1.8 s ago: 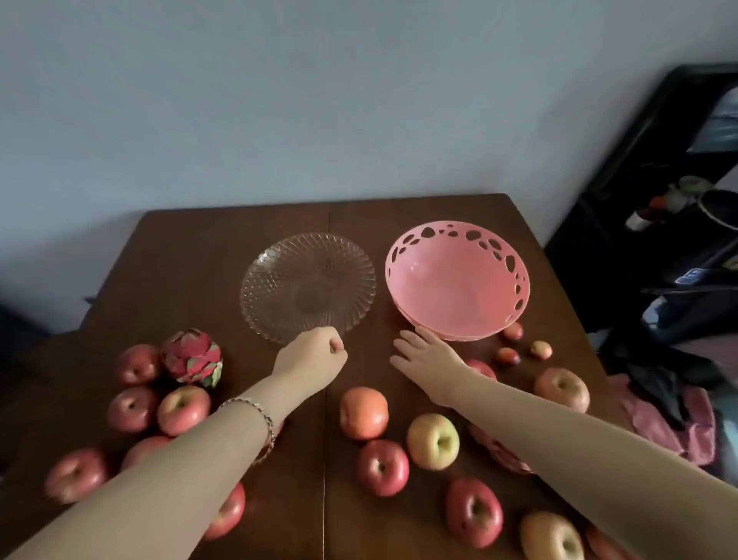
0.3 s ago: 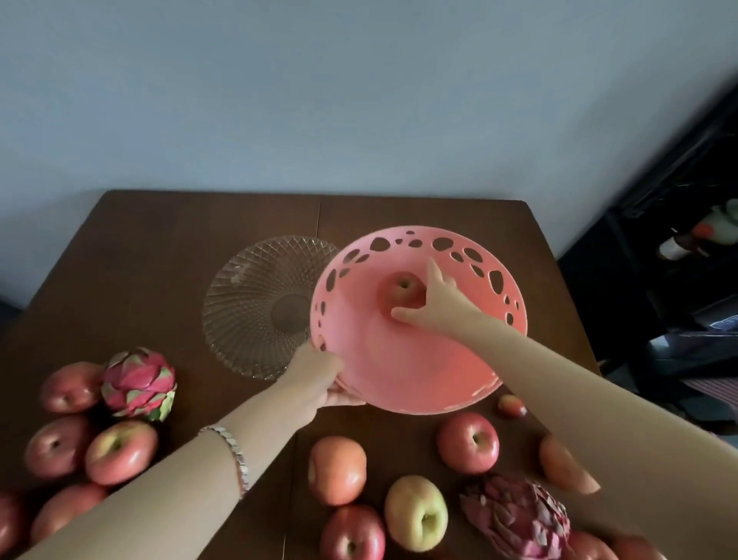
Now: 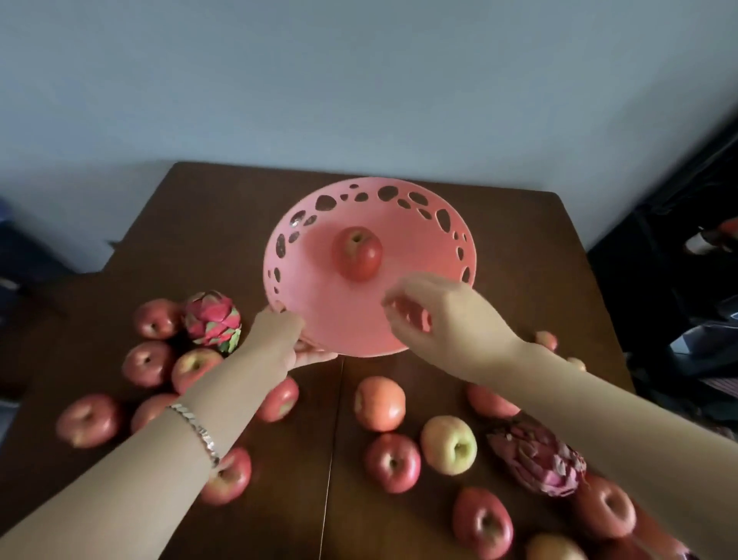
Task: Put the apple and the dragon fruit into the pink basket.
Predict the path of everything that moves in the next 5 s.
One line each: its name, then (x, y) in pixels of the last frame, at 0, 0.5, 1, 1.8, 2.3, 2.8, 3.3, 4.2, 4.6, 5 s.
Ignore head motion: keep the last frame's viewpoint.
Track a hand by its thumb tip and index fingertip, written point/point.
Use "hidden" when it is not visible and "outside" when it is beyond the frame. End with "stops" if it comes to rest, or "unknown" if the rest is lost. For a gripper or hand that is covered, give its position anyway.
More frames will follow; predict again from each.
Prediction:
pink plastic basket: (369, 267) (276, 314) (349, 361) (334, 329) (320, 328) (363, 418) (339, 458) stops
small red apple: (359, 253) (277, 291) (348, 328) (322, 299) (305, 300) (348, 377) (327, 406) (331, 413) stops
orange-red apple: (379, 403) (370, 401) (479, 285) (373, 318) (360, 313) (400, 402) (384, 423) (380, 429) stops
red apple: (392, 462) (392, 462) (392, 462) (392, 462) (391, 459) (528, 354) (334, 487) (324, 497) (319, 502) (312, 499)
yellow-green apple: (449, 445) (449, 445) (449, 445) (449, 445) (449, 445) (449, 445) (449, 445) (460, 463) (458, 461) (467, 437)
left hand: (301, 337)/(307, 307) (223, 391)/(229, 347) (265, 417)/(275, 367) (258, 408)/(259, 364) (247, 415)/(252, 363) (277, 493)/(282, 431) (253, 536)/(262, 495) (355, 498)/(342, 442) (327, 495)/(324, 433) (323, 488)/(322, 431)
right hand: (389, 311)/(383, 309) (361, 431)/(366, 378) (445, 304)/(486, 253) (469, 304)/(458, 284) (391, 486)/(376, 418) (499, 361)/(533, 318) (329, 520)/(332, 433) (471, 475)/(442, 411) (447, 483)/(440, 423) (450, 397)/(451, 393)

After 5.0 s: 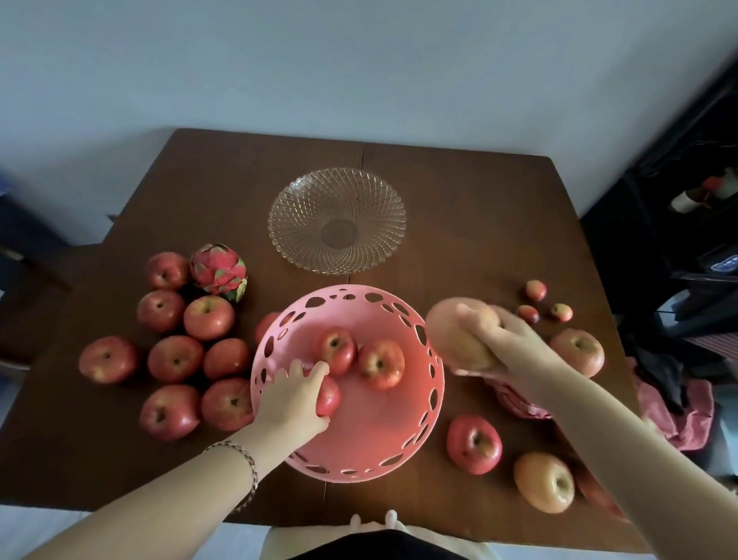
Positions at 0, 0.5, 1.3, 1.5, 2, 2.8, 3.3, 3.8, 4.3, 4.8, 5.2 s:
pink plastic basket: (347, 383) (347, 383) (347, 383) (347, 383) (348, 376) (388, 395) stops
small red apple: (334, 350) (334, 350) (335, 347) (327, 346) (361, 363) stops
orange-red apple: (381, 364) (381, 364) (380, 362) (374, 351) (405, 365) stops
red apple: (322, 395) (310, 395) (310, 391) (313, 393) (338, 406) (338, 406) (338, 406) (338, 406) hidden hidden hidden
yellow-green apple: (460, 333) (379, 404) (363, 414) (367, 404) (417, 414) stops
deep red apple: (474, 445) (474, 445) (474, 445) (474, 445) (469, 446) (315, 384) (331, 378) (327, 380) (325, 379) stops
pinkish-red apple: (488, 333) (488, 333) (488, 333) (488, 333) (488, 333) (488, 333) (488, 321) (488, 307) (336, 434) (361, 437) (364, 443)
left hand: (329, 413)/(327, 365) (329, 414)/(324, 366) (319, 418)/(340, 340) (332, 418)/(332, 343) (275, 354)/(269, 325) (291, 352)/(302, 334) (338, 397)/(342, 336) (338, 404)/(338, 345) (317, 381)/(327, 349) (373, 462)/(375, 390) (370, 465)/(385, 403)
right hand: (445, 305)/(446, 313) (353, 404)/(384, 373) (354, 403)/(407, 367) (356, 396)/(403, 351) (465, 463)/(449, 406) (307, 410)/(315, 356) (456, 310)/(462, 278) (467, 322)/(492, 283) (324, 474)/(332, 384) (364, 453)/(362, 404) (527, 443)/(515, 403)

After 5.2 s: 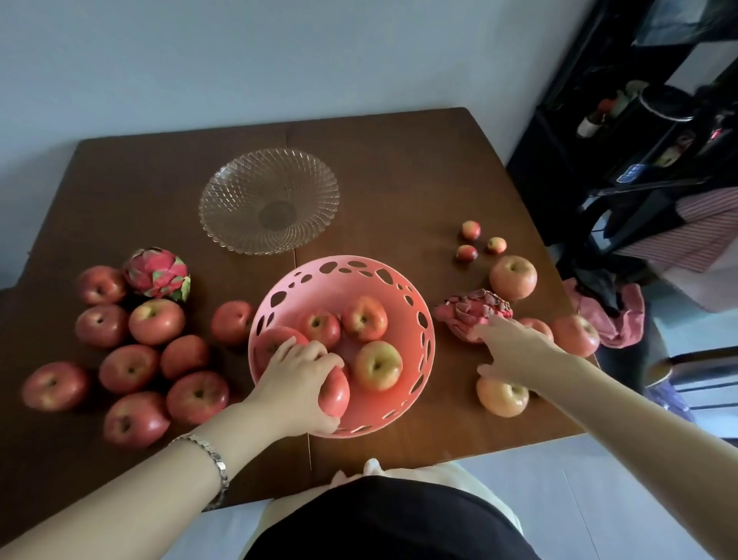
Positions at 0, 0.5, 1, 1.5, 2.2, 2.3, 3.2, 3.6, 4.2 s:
pinkish-red apple: (327, 391) (325, 390) (320, 388) (318, 393) (314, 400) stops
yellow apple with blush: (503, 394) (478, 358) (366, 399) stops
large dark red apple: (551, 377) (551, 377) (551, 377) (551, 377) (552, 391) (540, 381) (401, 319) (398, 319) (411, 321)
round red apple: (535, 330) (535, 330) (535, 330) (535, 330) (535, 330) (535, 330) (535, 330) (535, 330) (522, 339)
left hand: (340, 412)/(346, 357) (337, 413)/(343, 357) (338, 411)/(341, 350) (373, 397)/(355, 369) (392, 392)/(394, 360) (386, 391)/(386, 357) (381, 389)/(375, 360) (398, 315)/(386, 302) (420, 346)/(406, 297)
right hand: (477, 359)/(463, 329) (471, 386)/(459, 327) (361, 433)/(341, 367) (365, 388)/(358, 346) (524, 398)/(538, 382) (509, 382)/(528, 367) (384, 340)/(400, 295) (383, 342)/(395, 286) (514, 359)/(523, 315)

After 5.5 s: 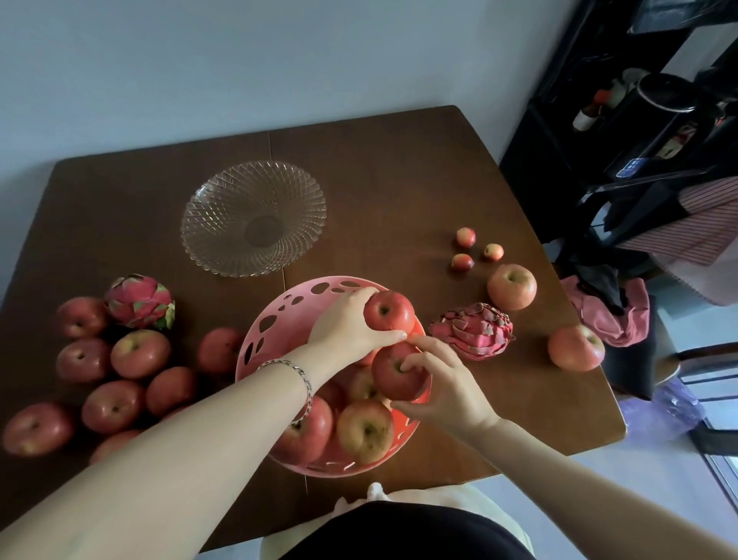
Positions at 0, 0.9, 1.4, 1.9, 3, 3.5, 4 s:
large dark red apple: (400, 372) (405, 387) stops
round red apple: (390, 313) (408, 330) (406, 329) (406, 328) (386, 329) (399, 332) (399, 332)
pale pink apple: (575, 348) (575, 348) (558, 322) (556, 329) (302, 311) (301, 315) (307, 312)
left hand: (404, 334)/(378, 293) (420, 324)/(411, 295) (407, 321)/(395, 307) (406, 320)/(400, 295) (327, 337)/(295, 301) (321, 330)/(290, 290) (325, 327)/(307, 289)
right hand: (389, 404)/(399, 368) (398, 418)/(414, 351) (535, 330)/(546, 295) (532, 352)/(562, 310) (358, 334)/(363, 293) (382, 290)/(388, 281) (490, 291)/(497, 267)

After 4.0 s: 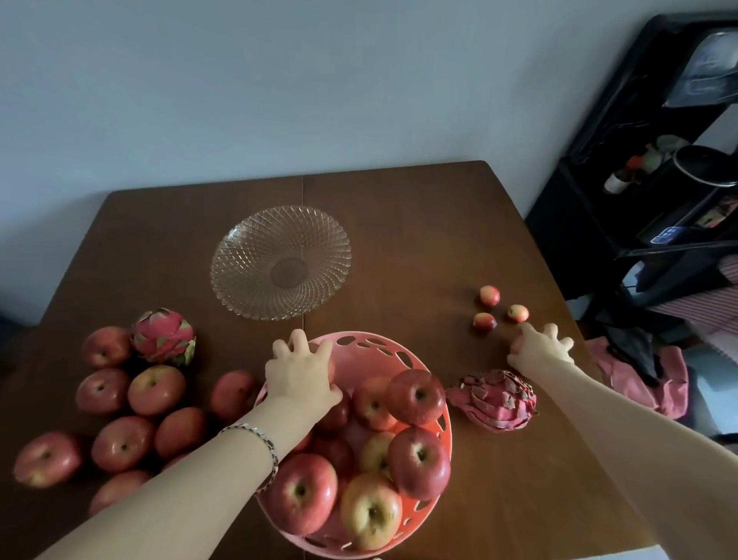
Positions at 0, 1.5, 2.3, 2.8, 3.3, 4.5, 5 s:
large yellow-orange apple: (528, 348) (369, 361) (379, 359) (370, 361) stops
dark pink dragon fruit: (496, 400) (496, 400) (496, 400) (482, 401) (400, 383) (344, 417) (344, 417)
left hand: (339, 384)/(325, 342) (362, 381)/(361, 326) (371, 379)/(384, 323) (336, 398)/(346, 342) (314, 429)/(287, 371) (416, 301)/(428, 287) (471, 288)/(500, 281)
right hand: (513, 357)/(522, 331) (370, 374)/(402, 318) (386, 405)/(415, 369) (470, 424)/(486, 366) (370, 402)/(407, 339) (471, 296)/(482, 279) (477, 312)/(482, 302)

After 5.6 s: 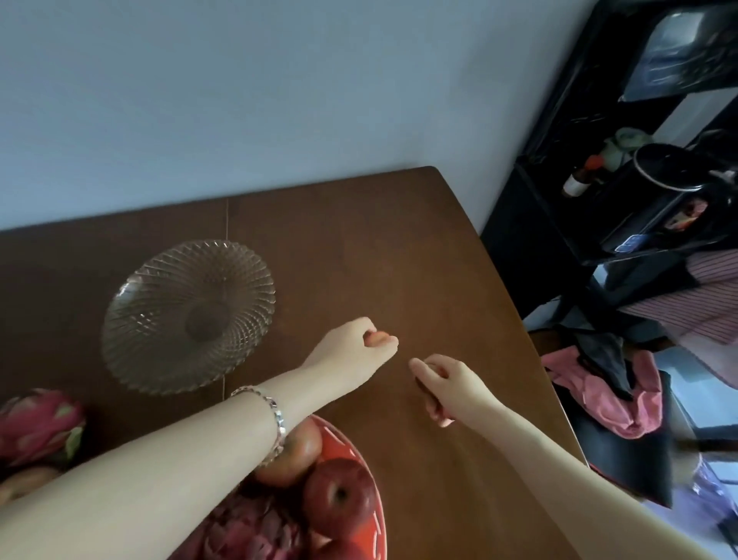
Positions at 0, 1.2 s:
small dark red plum: (435, 408) outside
left hand: (395, 335)/(379, 350) outside
right hand: (409, 359)/(418, 383) outside/(288, 516)

